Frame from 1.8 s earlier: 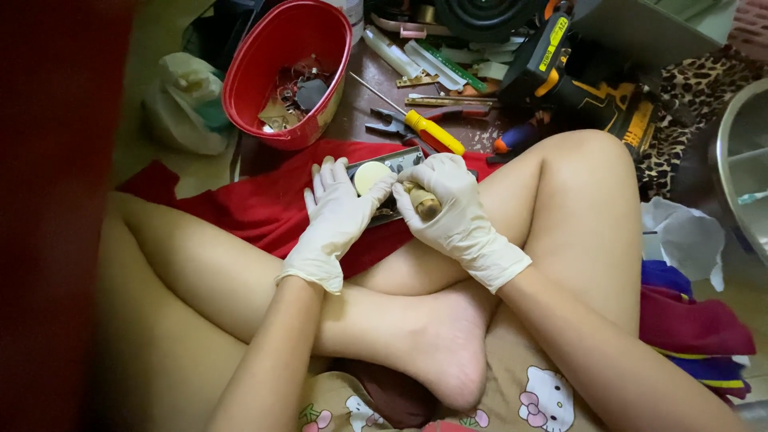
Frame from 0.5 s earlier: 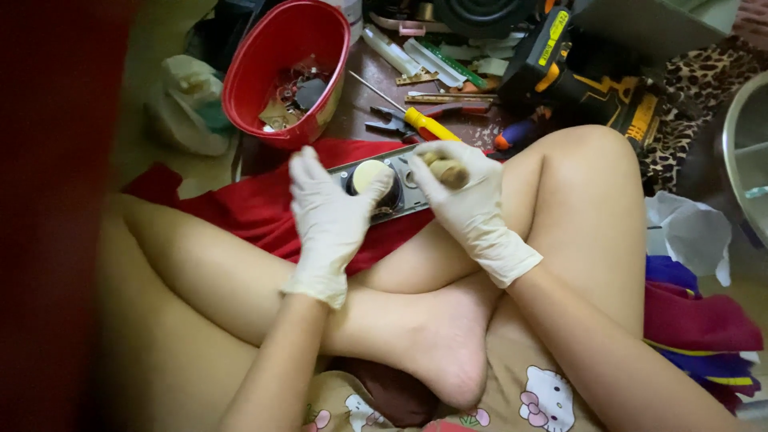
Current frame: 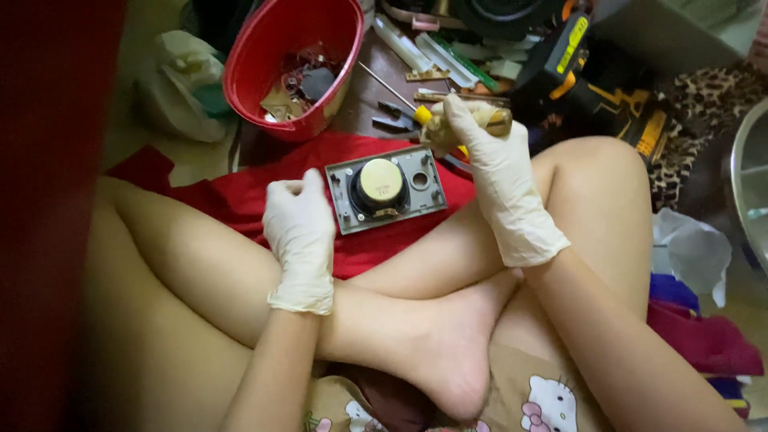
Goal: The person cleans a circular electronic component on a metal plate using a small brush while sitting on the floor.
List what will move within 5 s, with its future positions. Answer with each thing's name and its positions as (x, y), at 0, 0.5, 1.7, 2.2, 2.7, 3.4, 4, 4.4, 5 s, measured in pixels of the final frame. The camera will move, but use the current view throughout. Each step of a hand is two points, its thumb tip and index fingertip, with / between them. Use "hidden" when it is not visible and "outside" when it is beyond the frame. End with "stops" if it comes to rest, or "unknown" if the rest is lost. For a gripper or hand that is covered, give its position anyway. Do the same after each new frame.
gray plate with round speaker: (385, 190) (376, 185) (383, 184) (377, 190) (367, 191) stops
wooden-handled tool wrapped in cloth: (475, 121) (399, 115) (349, 172) (334, 132) (377, 115) (359, 117) (366, 111) (356, 114) (355, 115)
left hand: (315, 171)/(303, 188) (367, 163)/(319, 206) (341, 211)/(318, 206) (342, 195)/(314, 208) (360, 171)/(314, 207) stops
right hand: (442, 101)/(441, 111) (358, 117)/(368, 119) (327, 170)/(341, 168) (304, 133)/(322, 149) (342, 102)/(348, 129) (317, 113)/(333, 151) (325, 107)/(335, 139) (319, 111)/(333, 145) (313, 109)/(331, 144)

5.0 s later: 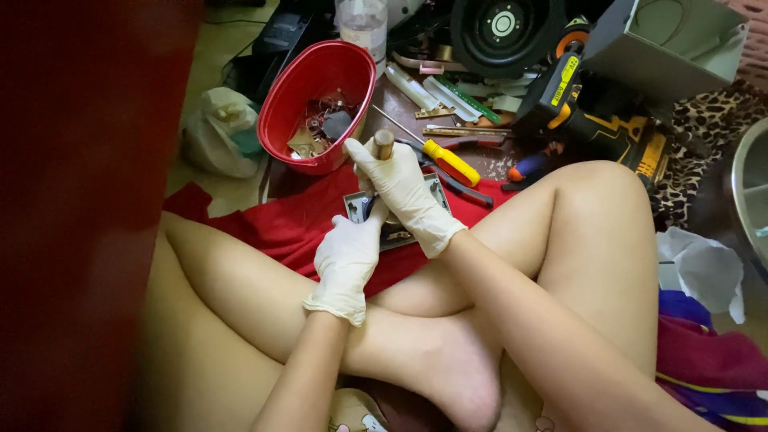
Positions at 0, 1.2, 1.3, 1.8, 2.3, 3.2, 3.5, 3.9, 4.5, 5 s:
wooden-handled tool wrapped in cloth: (382, 149) (377, 153) (377, 152) (384, 150) (382, 151) (381, 155) (378, 153) (381, 152) (399, 148) (388, 144)
right hand: (345, 145)/(361, 175) (340, 150)/(355, 176) (339, 152)/(355, 177) (343, 145)/(359, 175) (342, 146)/(356, 179) (342, 151)/(356, 179) (338, 153)/(354, 178) (343, 149)/(357, 173) (362, 134)/(366, 161) (355, 134)/(364, 165)

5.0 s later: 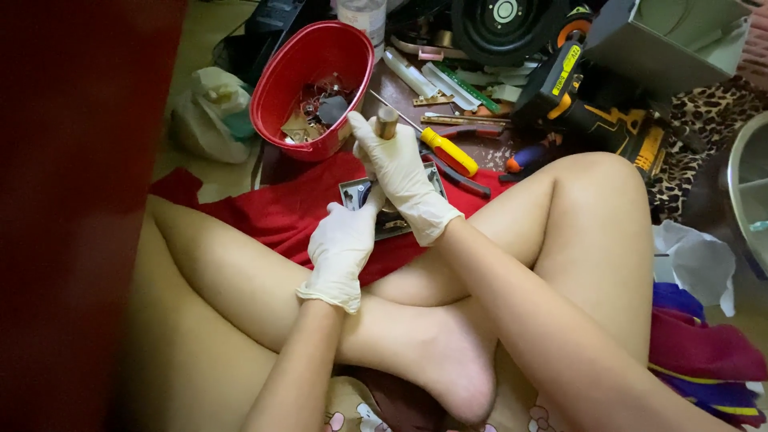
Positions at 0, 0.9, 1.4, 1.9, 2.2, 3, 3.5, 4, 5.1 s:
gray plate with round speaker: (389, 206) (400, 200) (410, 196) (414, 198) (415, 200) (414, 201) (398, 201) stops
wooden-handled tool wrapped in cloth: (384, 127) (513, 141) (499, 155) (470, 168) (460, 189) (449, 199) (508, 159) (509, 154) (422, 182)
left hand: (383, 191)/(340, 217) (376, 172)/(359, 169) (399, 144)/(397, 142) (416, 152)/(419, 145) (418, 161)/(427, 155) (414, 163)/(422, 155) (414, 153)/(398, 147) (429, 217)/(395, 162) (425, 218)/(396, 164)
right hand: (350, 117)/(359, 148) (484, 129)/(490, 133) (469, 145)/(475, 145) (443, 173)/(441, 157) (435, 199)/(430, 180) (430, 206)/(425, 184) (484, 163)/(483, 156) (484, 149)/(490, 161) (417, 182)/(436, 180)

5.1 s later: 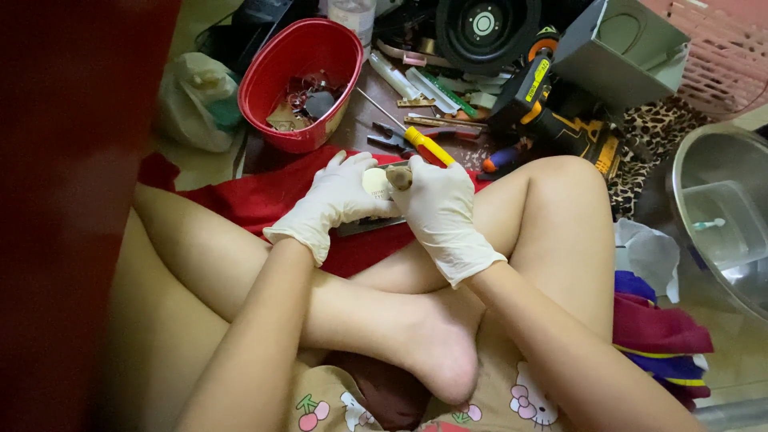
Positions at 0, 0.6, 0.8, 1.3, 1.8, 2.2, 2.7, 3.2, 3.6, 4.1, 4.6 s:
gray plate with round speaker: (379, 196) (377, 200) (377, 197) (376, 206) (376, 209) (364, 179) (374, 191) (376, 192) (377, 193) (371, 177) (373, 178)
wooden-handled tool wrapped in cloth: (400, 179) (426, 176) (424, 172) (423, 170) (420, 178) (433, 178) (476, 152) (460, 156) (441, 149) (476, 160) (470, 178)
left hand: (402, 215)/(373, 164) (391, 186)/(374, 148) (397, 199)/(369, 165) (398, 228)/(364, 183) (401, 238)/(371, 199) (404, 192)/(351, 167) (403, 163)/(369, 178) (400, 162)/(366, 182) (400, 157)/(359, 178) (373, 121)/(355, 155) (377, 126)/(354, 160)
right hand: (395, 179)/(413, 177) (404, 166)/(427, 179) (403, 171)/(424, 173) (404, 167)/(422, 170) (399, 170)/(411, 171) (414, 155)/(417, 156) (469, 127)/(458, 146) (448, 137)/(441, 159) (412, 136)/(420, 164) (473, 131)/(462, 164) (455, 151)/(453, 176)

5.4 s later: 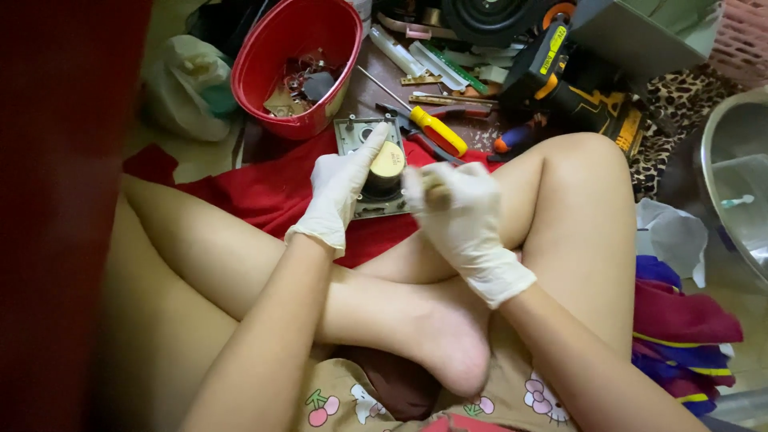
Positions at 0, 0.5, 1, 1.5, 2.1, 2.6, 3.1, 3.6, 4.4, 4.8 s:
gray plate with round speaker: (378, 168) (379, 169) (375, 160) (373, 154) (367, 154) (368, 154) (373, 152) (381, 147) stops
wooden-handled tool wrapped in cloth: (437, 196) (439, 196) (527, 140) (505, 102) (466, 109) (463, 105) (464, 116) (467, 129) stops
left hand: (402, 133)/(359, 159) (404, 135)/(358, 160) (393, 111)/(367, 142) (367, 111)/(369, 137) (373, 100)/(356, 134) (373, 104)/(359, 132) (384, 113)/(373, 135) (388, 107)/(379, 133) (379, 99)/(373, 122) (385, 102)/(376, 126)
right hand: (413, 172)/(424, 177) (408, 185)/(411, 199) (498, 115)/(497, 125) (516, 73)/(505, 94) (481, 89)/(487, 105) (454, 96)/(468, 96) (461, 95)/(468, 82) (389, 120)/(401, 133) (398, 137)/(396, 144) (398, 149)/(397, 145)

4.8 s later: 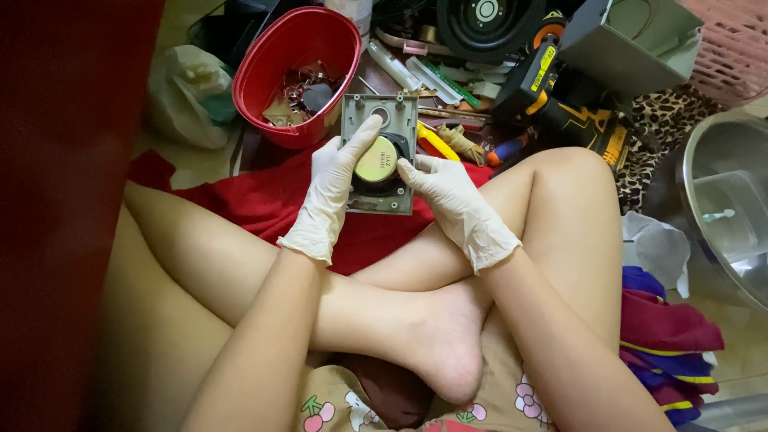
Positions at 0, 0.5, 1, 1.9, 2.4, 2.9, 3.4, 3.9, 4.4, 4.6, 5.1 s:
gray plate with round speaker: (379, 155) (373, 136) (324, 137) (385, 136) (397, 148) (402, 146) (378, 173) (363, 181) (365, 191) (367, 188) hidden
open gray speaker box: (631, 41) (631, 41) (631, 41) (631, 41) (631, 41) (631, 41) (631, 41) (643, 36) (670, 24) (543, 60) (452, 154)
left hand: (386, 117)/(376, 139) (325, 102)/(353, 111) (299, 112)/(376, 130) (332, 98)/(353, 92) (359, 114)/(366, 125) (376, 125)/(385, 126) (413, 171)/(370, 163) (397, 162)/(345, 173) (371, 156)/(327, 162) (362, 148)/(339, 135) (362, 140)/(376, 149)
right hand: (398, 162)/(396, 158) (451, 120)/(395, 140) (444, 123)/(391, 145) (440, 121)/(383, 132) (439, 131)/(389, 146) (438, 132)/(403, 136) (522, 102)/(489, 112) (648, 34)/(588, 63) (616, 63)/(596, 66) (543, 100)/(528, 106) (454, 196)/(448, 190)

